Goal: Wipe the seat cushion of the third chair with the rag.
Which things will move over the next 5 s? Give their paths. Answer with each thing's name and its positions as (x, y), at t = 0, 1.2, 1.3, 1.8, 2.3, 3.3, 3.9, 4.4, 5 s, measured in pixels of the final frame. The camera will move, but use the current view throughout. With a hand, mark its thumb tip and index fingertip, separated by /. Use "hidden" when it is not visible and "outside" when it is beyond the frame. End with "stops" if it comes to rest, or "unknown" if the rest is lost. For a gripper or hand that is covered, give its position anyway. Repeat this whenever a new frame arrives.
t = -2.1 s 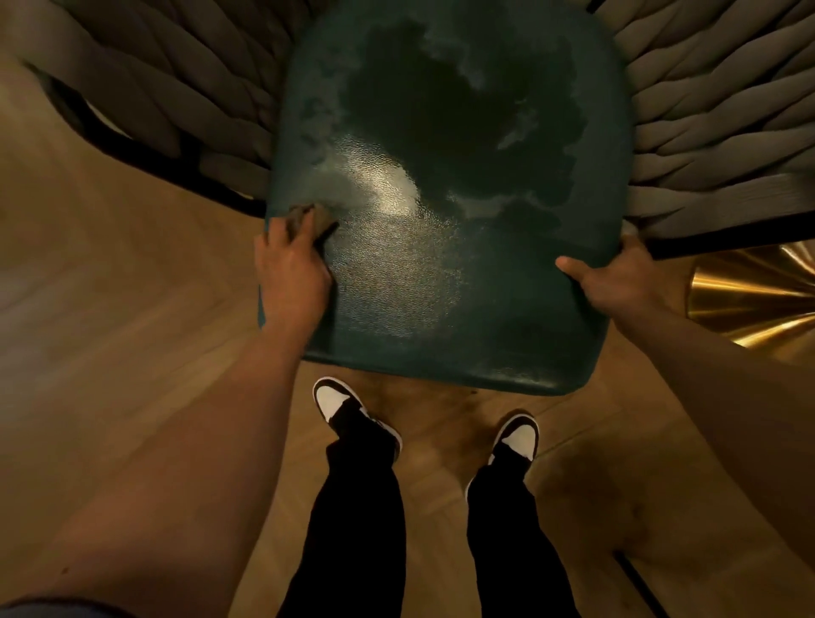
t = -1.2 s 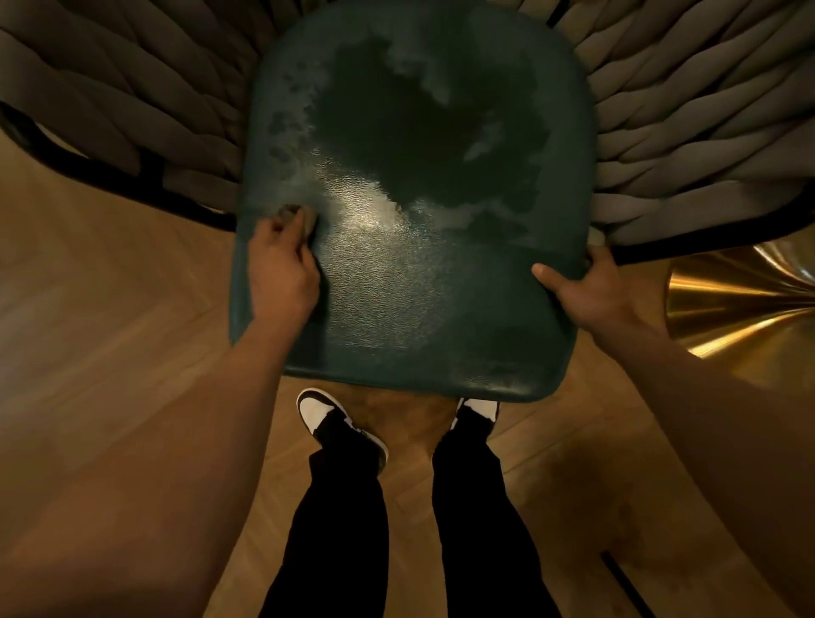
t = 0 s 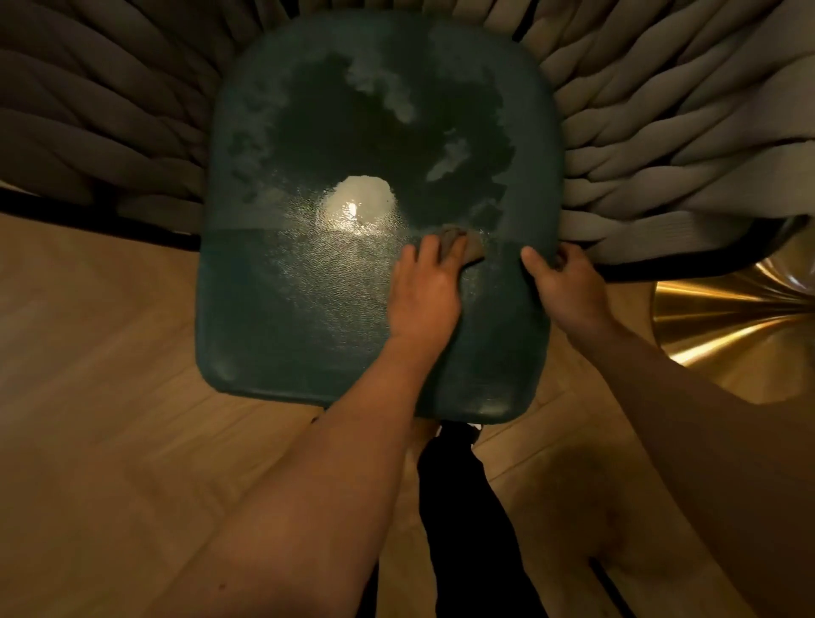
small grey-brown rag: (461, 247) (220, 208) (219, 208) (387, 208) (548, 232) (264, 190) (228, 170) (438, 175) (540, 189)
left hand: (443, 273)/(452, 238) (227, 232)/(223, 213) (228, 234)/(227, 214) (386, 236)/(390, 213) (541, 270)/(552, 246) (254, 229)/(260, 193) (244, 204)/(243, 170) (442, 212)/(446, 164) (543, 227)/(556, 191)
right hand: (523, 247)/(545, 244) (499, 246)/(544, 234) (498, 243)/(543, 230) (584, 190)/(537, 227) (578, 210)/(531, 237) (505, 198)/(540, 208) (578, 142)/(559, 190) (606, 140)/(554, 195) (565, 177)/(547, 197)

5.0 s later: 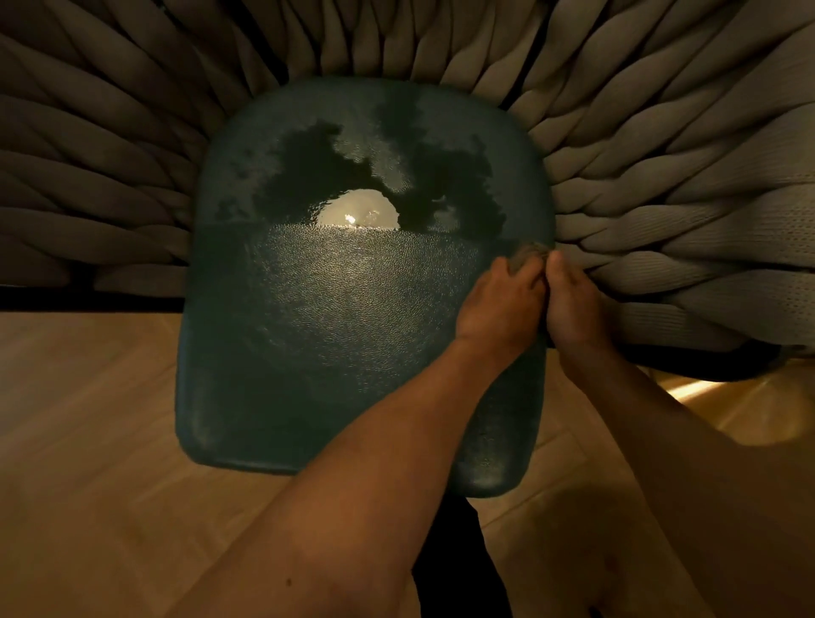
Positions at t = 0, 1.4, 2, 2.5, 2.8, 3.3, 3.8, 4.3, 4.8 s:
small grey-brown rag: (530, 256) (186, 187) (336, 199) (534, 225) (529, 225) (388, 204) (249, 182) (255, 175) (440, 184)
left hand: (533, 295)/(546, 257) (191, 226)/(176, 181) (347, 221)/(345, 194) (537, 270)/(538, 233) (535, 262)/(543, 222) (372, 239)/(384, 193) (234, 219)/(238, 173) (252, 209)/(262, 175) (437, 215)/(444, 177)
right hand: (555, 247)/(538, 260) (538, 214)/(555, 230) (563, 203)/(557, 229) (592, 184)/(541, 221) (562, 195)/(538, 229) (477, 224)/(537, 207) (477, 229)/(542, 204) (543, 159)/(547, 192) (601, 152)/(557, 202)

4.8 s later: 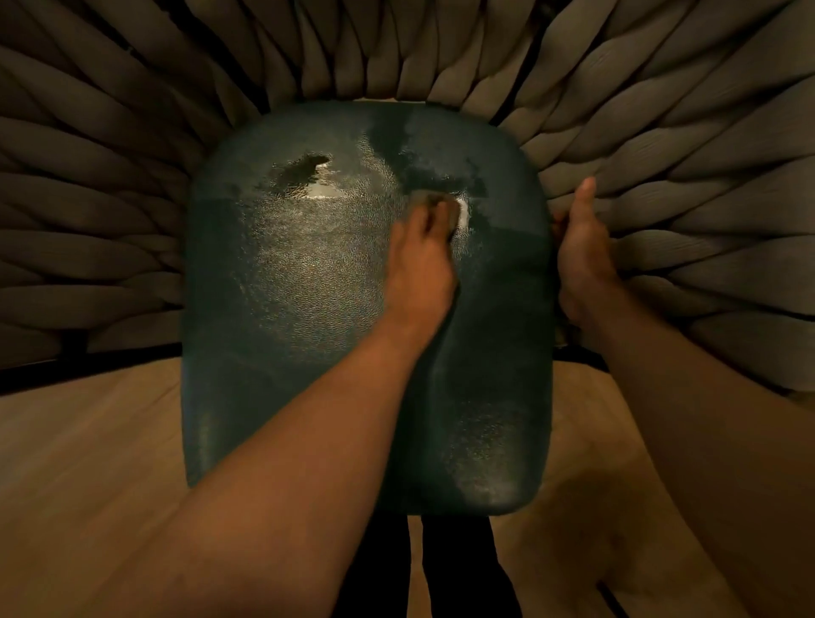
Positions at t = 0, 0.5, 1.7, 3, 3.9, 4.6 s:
small grey-brown rag: (436, 209) (527, 216) (197, 176) (489, 180) (212, 145) (462, 142)
left hand: (435, 240)/(439, 200) (528, 251)/(541, 229) (203, 214)/(210, 175) (473, 198)/(496, 161) (221, 173)/(229, 149) (458, 182)/(474, 139)
right hand: (600, 177)/(552, 213) (550, 181)/(523, 216) (537, 144)/(529, 176) (511, 167)/(544, 163) (469, 150)/(516, 162) (572, 100)/(519, 162)

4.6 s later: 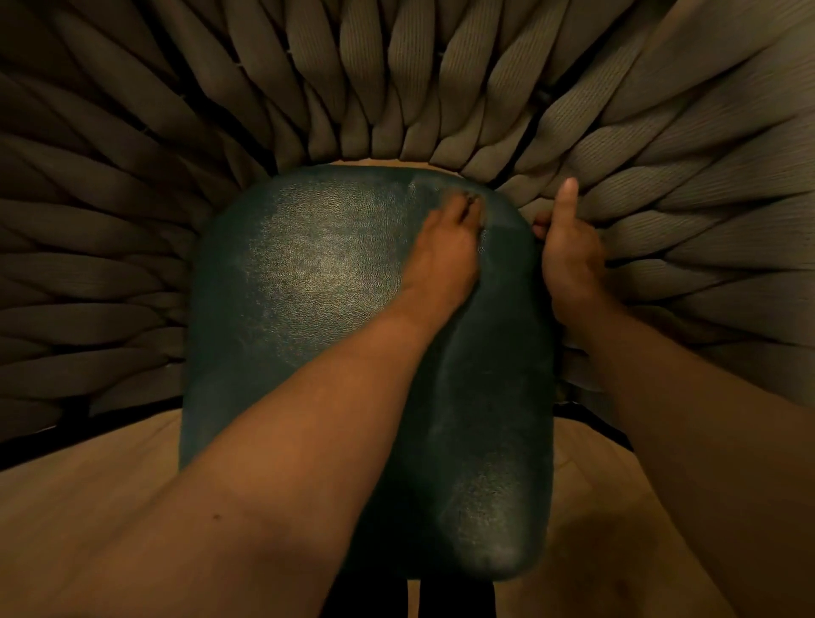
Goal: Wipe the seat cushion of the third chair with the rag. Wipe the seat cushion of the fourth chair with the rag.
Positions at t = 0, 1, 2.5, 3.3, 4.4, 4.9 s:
small grey-brown rag: (463, 204) (271, 173) outside outside outside outside
left hand: (459, 242)/(476, 201) (261, 202)/(277, 170) outside outside outside unknown
right hand: (570, 176)/(519, 227) (449, 287)/(518, 213) outside outside outside outside

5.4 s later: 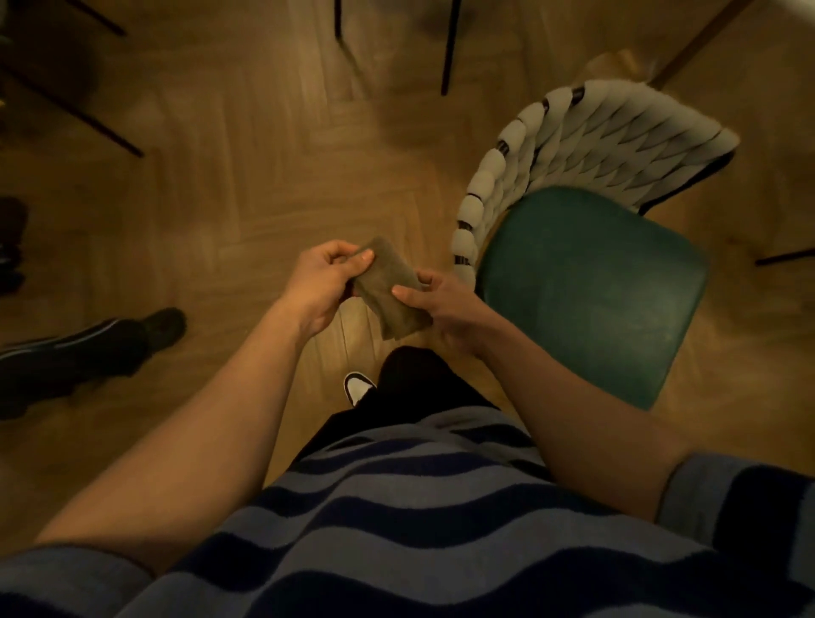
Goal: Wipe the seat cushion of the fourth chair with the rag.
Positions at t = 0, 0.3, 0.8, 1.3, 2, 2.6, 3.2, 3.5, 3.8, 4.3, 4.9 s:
small grey-brown rag: (390, 288) (373, 214) outside outside outside outside outside outside outside outside outside
left hand: (372, 257)/(368, 259) (368, 177)/(362, 178) outside/(376, 28) outside outside outside outside outside outside outside outside
right hand: (394, 294)/(389, 288) (364, 223)/(366, 215) outside outside outside outside outside outside outside outside outside

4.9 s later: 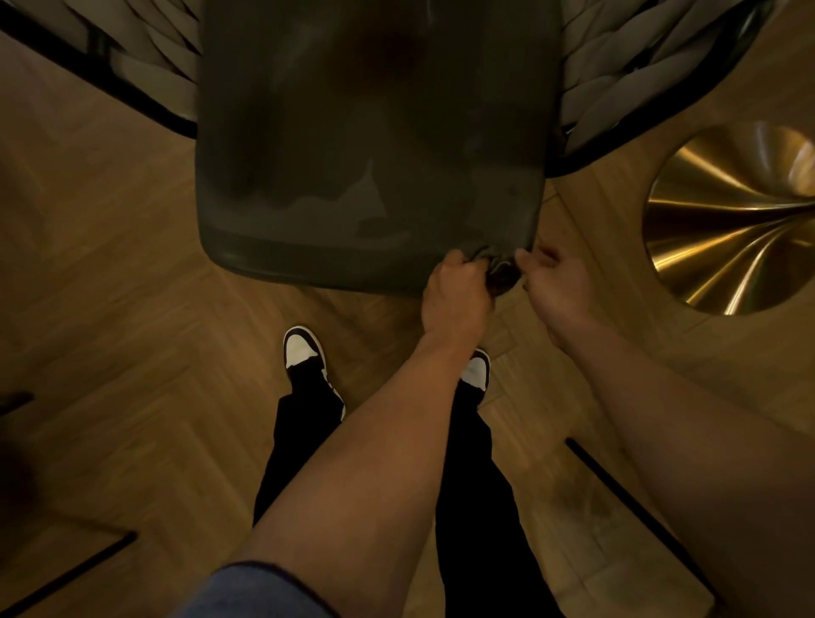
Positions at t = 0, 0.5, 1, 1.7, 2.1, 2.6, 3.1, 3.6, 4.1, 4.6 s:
small grey-brown rag: (494, 269) (312, 243) (178, 234) (283, 217) (417, 229) (502, 236) (508, 242) (319, 204) (182, 187) (254, 181)
left hand: (483, 273)/(480, 263) (309, 262)/(304, 247) (176, 237)/(179, 236) (282, 235)/(283, 222) (419, 244)/(413, 227) (502, 255)/(498, 236) (497, 265)/(508, 225) (307, 228)/(307, 193) (186, 207)/(185, 197) (253, 202)/(250, 182)
right hand: (518, 246)/(536, 243) (488, 243)/(527, 225) (484, 246)/(534, 229) (526, 203)/(517, 220) (568, 201)/(530, 227) (571, 205)/(528, 231) (537, 217)/(519, 233) (492, 217)/(525, 209) (492, 221)/(530, 211) (534, 183)/(520, 201)

